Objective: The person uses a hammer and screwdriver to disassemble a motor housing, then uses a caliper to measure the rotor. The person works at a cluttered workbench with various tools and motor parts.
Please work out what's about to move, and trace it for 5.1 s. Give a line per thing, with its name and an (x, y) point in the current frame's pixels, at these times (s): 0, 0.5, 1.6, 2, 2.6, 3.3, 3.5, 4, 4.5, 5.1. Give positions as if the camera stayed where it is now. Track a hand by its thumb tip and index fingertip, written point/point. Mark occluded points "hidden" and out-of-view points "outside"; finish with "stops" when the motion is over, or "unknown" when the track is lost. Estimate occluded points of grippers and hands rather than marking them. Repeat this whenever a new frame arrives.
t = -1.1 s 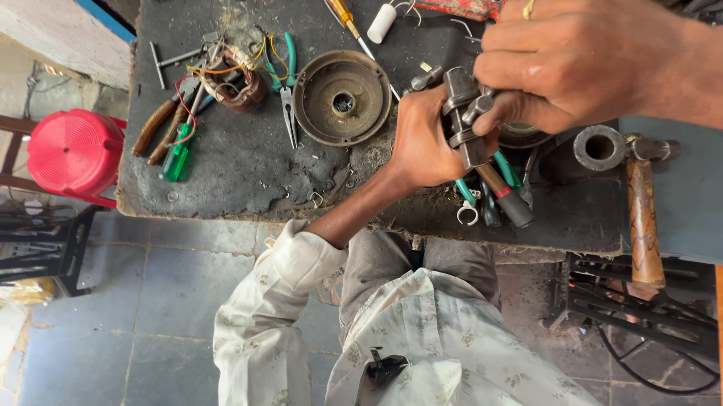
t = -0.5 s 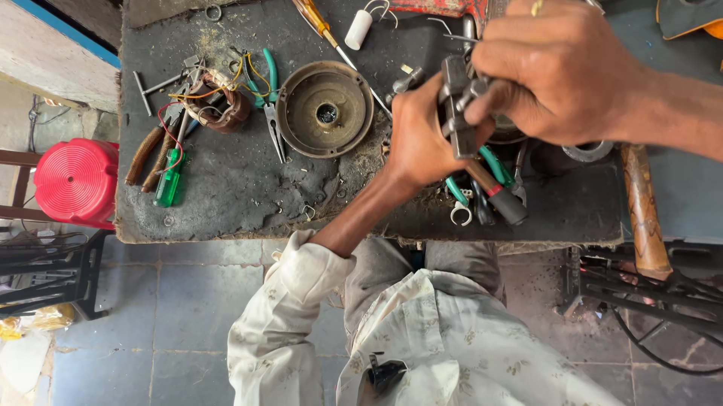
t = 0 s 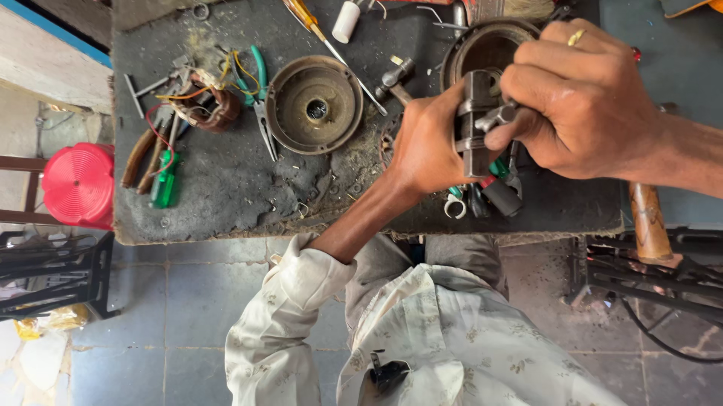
steel bearing puller with T-handle: (476, 124) (483, 139) (463, 99) (419, 84) (419, 96) (414, 94) (414, 95) (419, 108) (403, 66) (384, 72)
round motor stator with copper windings: (398, 138) (403, 147) (411, 154) (414, 156) (410, 157) (398, 158) (401, 157) (401, 167) (398, 147) (392, 151)
left hand: (503, 143)/(489, 87) (503, 162)/(494, 97) (484, 124)/(474, 89) (451, 96)/(438, 86) (449, 115)/(436, 90) (422, 149)/(424, 80) (425, 147)/(406, 98) (441, 164)/(426, 100) (441, 112)/(420, 60) (428, 94)/(426, 78)
right hand: (480, 141)/(525, 97) (484, 157)/(536, 116) (482, 121)/(506, 79) (474, 76)/(474, 30) (466, 103)/(464, 39) (428, 105)/(448, 55) (426, 110)/(425, 46) (436, 134)/(404, 57) (404, 54)/(433, 18) (452, 110)/(431, 83)

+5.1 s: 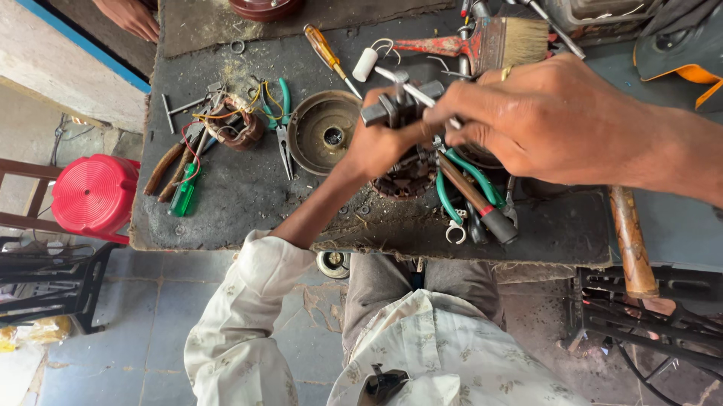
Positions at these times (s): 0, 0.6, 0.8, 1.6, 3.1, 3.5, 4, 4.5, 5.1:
steel bearing puller with T-handle: (402, 105) (440, 153) (443, 137) (443, 109) (408, 96) (442, 84) (478, 108) (493, 122) (500, 134)
round motor stator with copper windings: (403, 174) (413, 196) (412, 192) (416, 178) (395, 166) (390, 154) (397, 143) (404, 141) (409, 145)
left hand: (437, 126)/(436, 114) (474, 192)/(470, 164) (470, 190)/(460, 164) (473, 122)/(459, 111) (433, 106)/(424, 95) (455, 105)/(442, 82) (475, 133)/(471, 92) (488, 145)/(482, 96) (504, 152)/(493, 100)
right hand: (460, 137)/(443, 113) (462, 161)/(435, 100) (468, 136)/(462, 81) (452, 106)/(484, 83) (421, 93)/(433, 62) (451, 69)/(466, 58) (486, 102)/(514, 92) (502, 117)/(534, 115) (516, 125)/(540, 141)

